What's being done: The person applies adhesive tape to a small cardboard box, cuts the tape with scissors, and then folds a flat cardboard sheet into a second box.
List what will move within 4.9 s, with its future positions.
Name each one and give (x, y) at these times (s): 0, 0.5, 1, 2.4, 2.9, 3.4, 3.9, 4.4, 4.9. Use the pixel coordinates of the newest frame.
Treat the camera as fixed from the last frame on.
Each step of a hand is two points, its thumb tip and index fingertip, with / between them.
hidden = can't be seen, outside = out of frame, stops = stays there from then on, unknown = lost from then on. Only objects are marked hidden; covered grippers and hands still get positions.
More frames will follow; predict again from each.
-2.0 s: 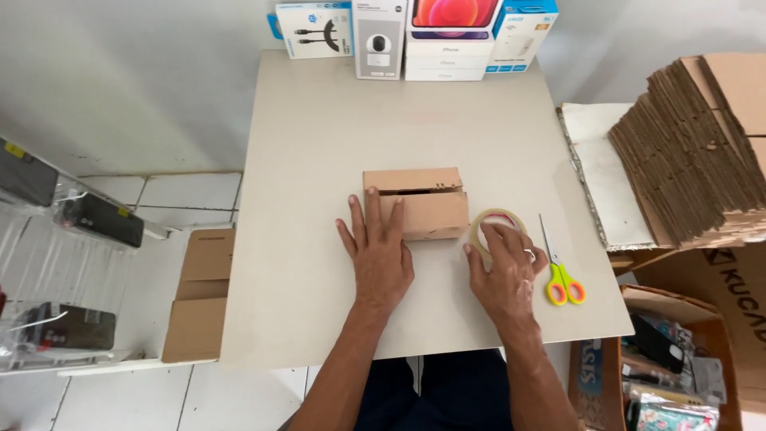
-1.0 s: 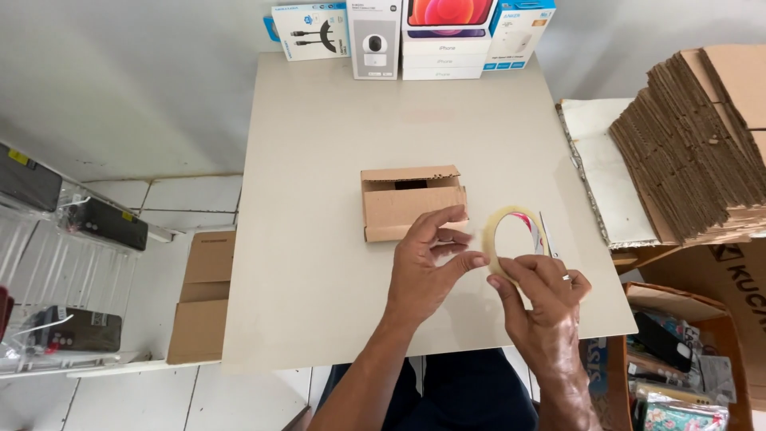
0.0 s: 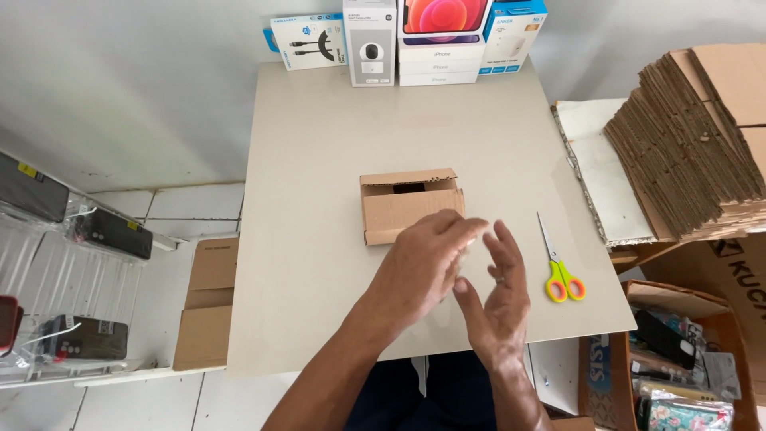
small brown cardboard box: (412, 205) (412, 205) (412, 205) (405, 193) (399, 191) (395, 190) (394, 193) (398, 195) (402, 199)
roll of clear adhesive tape: (464, 257) (437, 234) (427, 237) (453, 232) (448, 221) (440, 217) (435, 216) (433, 220) (399, 210)
left hand: (456, 256)/(484, 230) (446, 185)/(456, 181) (441, 178)/(450, 179) (408, 200)/(411, 196) (407, 201)/(407, 179) (401, 205)/(408, 182) (408, 207)/(414, 184) (410, 213)/(415, 192) (422, 220)/(416, 213)
right hand: (459, 282)/(489, 237) (439, 203)/(444, 190) (438, 200)/(427, 192) (437, 182)/(436, 191) (421, 180)/(424, 189) (419, 182)/(422, 194) (420, 192)/(423, 197) (415, 194)/(421, 202) (400, 149)/(410, 197)

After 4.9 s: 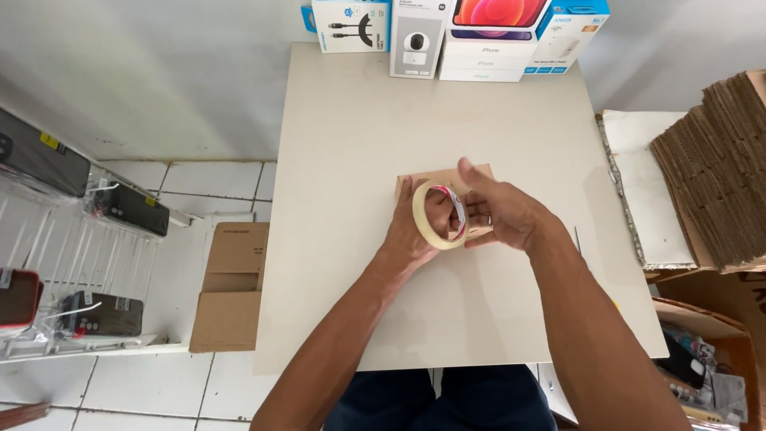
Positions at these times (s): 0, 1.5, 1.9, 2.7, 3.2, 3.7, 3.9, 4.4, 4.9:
roll of clear adhesive tape: (440, 215) (482, 229) (476, 240) (476, 224) (475, 242) stops
yellow and orange scissors: (594, 278) (594, 278) (594, 278) (594, 278) (594, 278) (592, 273) (588, 267) (579, 259) (565, 260)
left hand: (456, 223)/(450, 215) (447, 218)/(454, 200) (455, 208)/(454, 200) (454, 209)/(456, 190) (458, 214)/(453, 193) stops
right hand: (458, 156)/(453, 203) (461, 255)/(464, 241) (455, 263)/(460, 249) (454, 257)/(458, 248) (463, 267)/(454, 255) (569, 296)/(576, 280) (587, 297)/(590, 281) (588, 297)/(583, 280) (586, 286)/(586, 286)

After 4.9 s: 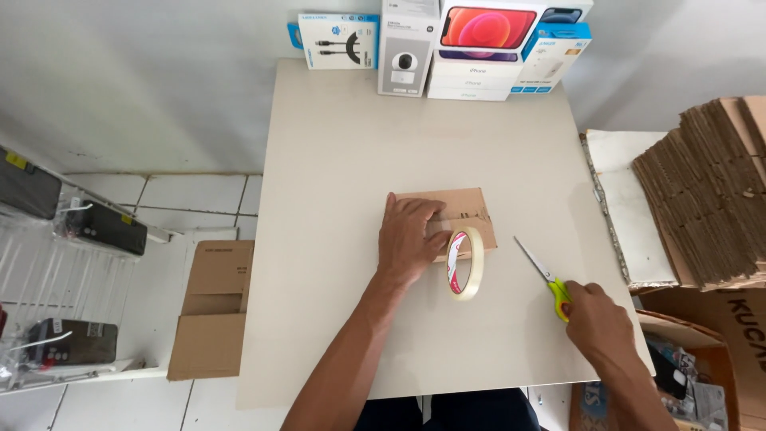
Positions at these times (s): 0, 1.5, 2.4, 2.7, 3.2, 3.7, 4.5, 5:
yellow and orange scissors: (551, 280) (502, 247) (496, 247) (497, 247) (494, 250) (541, 258) (557, 246) (557, 246)
left hand: (448, 234)/(441, 210) (442, 241)/(444, 219) (456, 278)/(450, 213) (446, 268)/(449, 235) (455, 255)/(449, 238) (457, 255)/(444, 236) (456, 255)/(449, 239) (432, 236)/(442, 212)
right hand: (571, 306)/(571, 306) (525, 261)/(515, 234) (522, 260)/(509, 236) (522, 258)/(510, 237) (516, 259)/(513, 240) (563, 284)/(558, 279) (474, 264)/(465, 246) (467, 257)/(450, 238)

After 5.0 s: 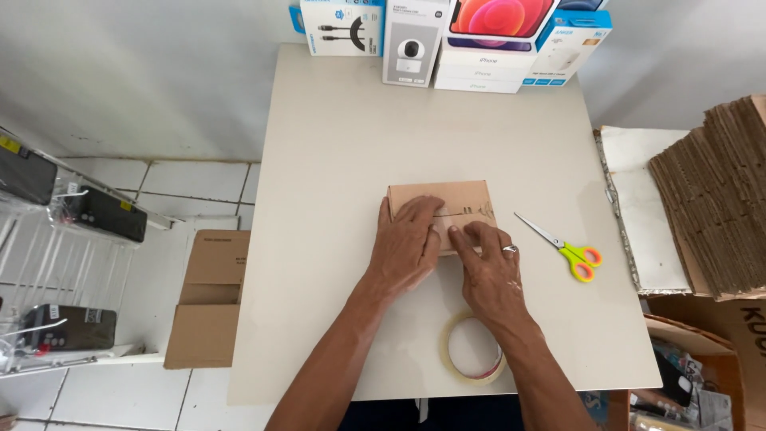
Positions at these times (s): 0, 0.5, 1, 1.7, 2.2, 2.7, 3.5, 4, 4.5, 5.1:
small brown cardboard box: (440, 217) (443, 221) (442, 218) (422, 183) (393, 203) (396, 208) (402, 211) (365, 177) (337, 119) (338, 70)
left hand: (433, 231)/(444, 206) (452, 242)/(449, 217) (446, 259)/(450, 206) (435, 230)/(399, 174) (384, 212)/(383, 195) (387, 206)/(365, 176) (393, 199)/(401, 172) (375, 203)/(342, 169) (339, 154)/(335, 125) (328, 104)/(333, 79)
right hand: (468, 254)/(451, 233) (465, 255)/(452, 234) (500, 227)/(491, 229) (457, 213)/(441, 192) (414, 214)/(427, 191) (419, 210)/(440, 182) (384, 273)/(386, 194) (406, 212)/(394, 191) (380, 149)/(367, 130) (356, 120)/(347, 85)

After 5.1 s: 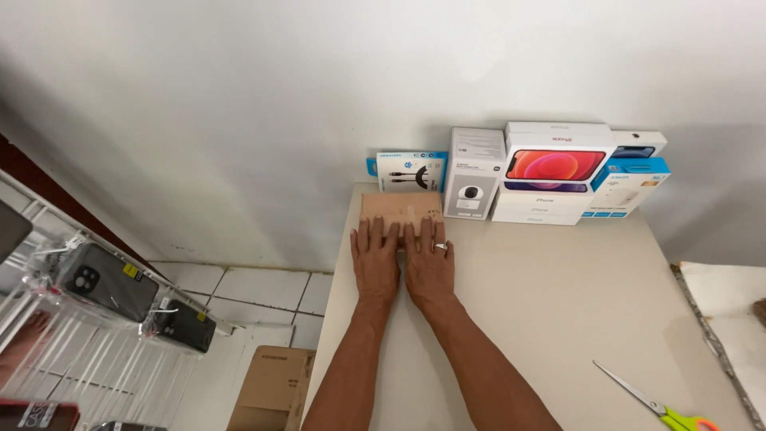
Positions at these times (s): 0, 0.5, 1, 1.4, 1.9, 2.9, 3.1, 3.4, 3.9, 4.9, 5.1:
left hand: (390, 242)/(396, 223) (387, 234)/(395, 213) (396, 235)/(394, 209) (404, 265)/(396, 231) (457, 350)/(457, 325) (535, 410)/(537, 395) (566, 420)/(566, 405) outside/(649, 426) outside outside outside
right hand: (415, 257)/(408, 226) (425, 255)/(415, 217) (434, 252)/(427, 218) (550, 317)/(546, 293) (588, 414)/(573, 392) outside outside outside outside outside outside

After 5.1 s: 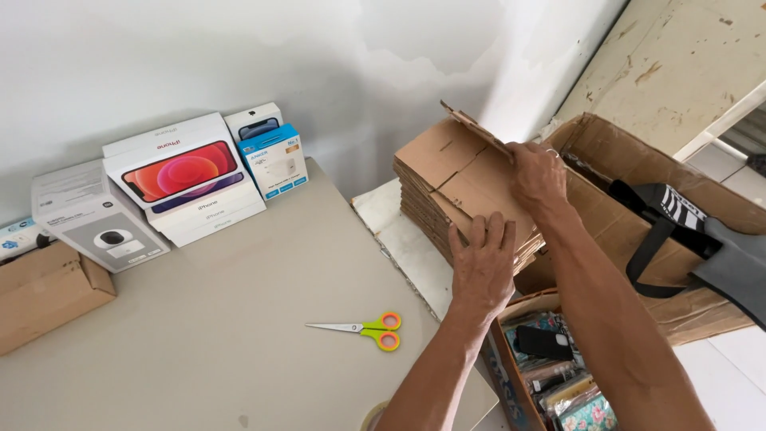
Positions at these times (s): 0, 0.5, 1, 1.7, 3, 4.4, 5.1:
flat cardboard box blank: (488, 134) (482, 159) (478, 162) (490, 145) (496, 130) outside outside
flat cardboard box blank: (481, 134) (485, 238) (493, 244) (489, 237) (452, 203) stops
left hand: (513, 258)/(509, 225) (498, 266)/(514, 245) (507, 275)/(516, 250) (511, 273)/(513, 242) (503, 271)/(500, 254) outside outside
right hand: (510, 158)/(505, 150) (534, 230)/(521, 220) (546, 186)/(532, 183) (549, 145)/(555, 162) (582, 140)/(571, 153) outside/(247, 399) outside

